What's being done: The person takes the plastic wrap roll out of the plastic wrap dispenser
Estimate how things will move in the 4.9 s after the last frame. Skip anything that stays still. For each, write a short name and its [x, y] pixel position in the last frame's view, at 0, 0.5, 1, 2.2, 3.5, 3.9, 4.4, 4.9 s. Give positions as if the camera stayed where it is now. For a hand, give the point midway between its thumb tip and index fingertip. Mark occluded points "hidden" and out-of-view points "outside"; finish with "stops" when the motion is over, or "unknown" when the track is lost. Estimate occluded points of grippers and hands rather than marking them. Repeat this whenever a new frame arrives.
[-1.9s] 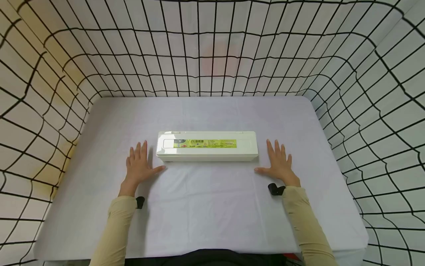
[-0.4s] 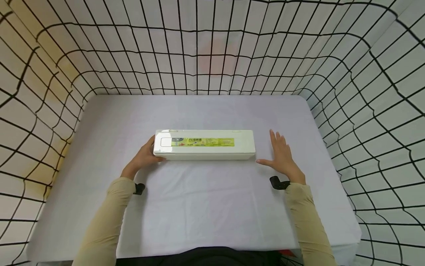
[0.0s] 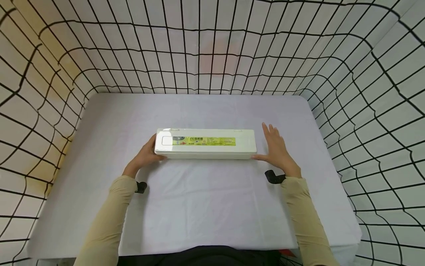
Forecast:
right hand: [260, 141] [249, 139] [235, 137] unknown

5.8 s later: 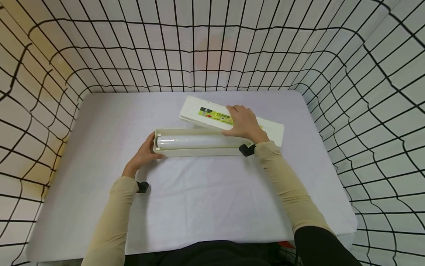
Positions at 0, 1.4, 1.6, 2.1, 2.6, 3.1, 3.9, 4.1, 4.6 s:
white dispenser lid with yellow-green label: [233, 121] [282, 128] [288, 131] [297, 136] [303, 140] [307, 142] stops
right hand: [227, 120] [276, 123] [282, 126] [295, 131] [301, 134] [304, 137] [305, 138] [305, 138] [306, 133]

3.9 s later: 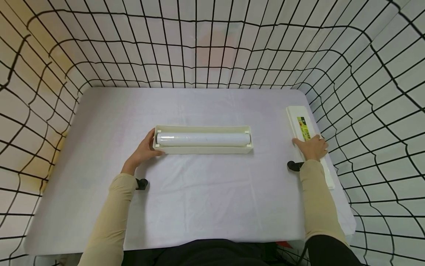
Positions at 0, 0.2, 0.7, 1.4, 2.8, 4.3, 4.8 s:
right hand: [307, 138] [307, 138] [308, 133] [304, 121] [263, 112] [226, 134] [224, 136]

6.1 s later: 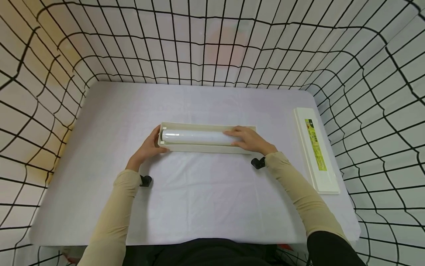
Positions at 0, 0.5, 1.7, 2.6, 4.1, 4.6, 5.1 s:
plastic wrap roll: [209, 137] [209, 137] [221, 121] [246, 118] [285, 127] [289, 128] [290, 130]
right hand: [231, 138] [232, 138] [246, 128] [267, 128] [298, 138] [300, 141] [300, 143]

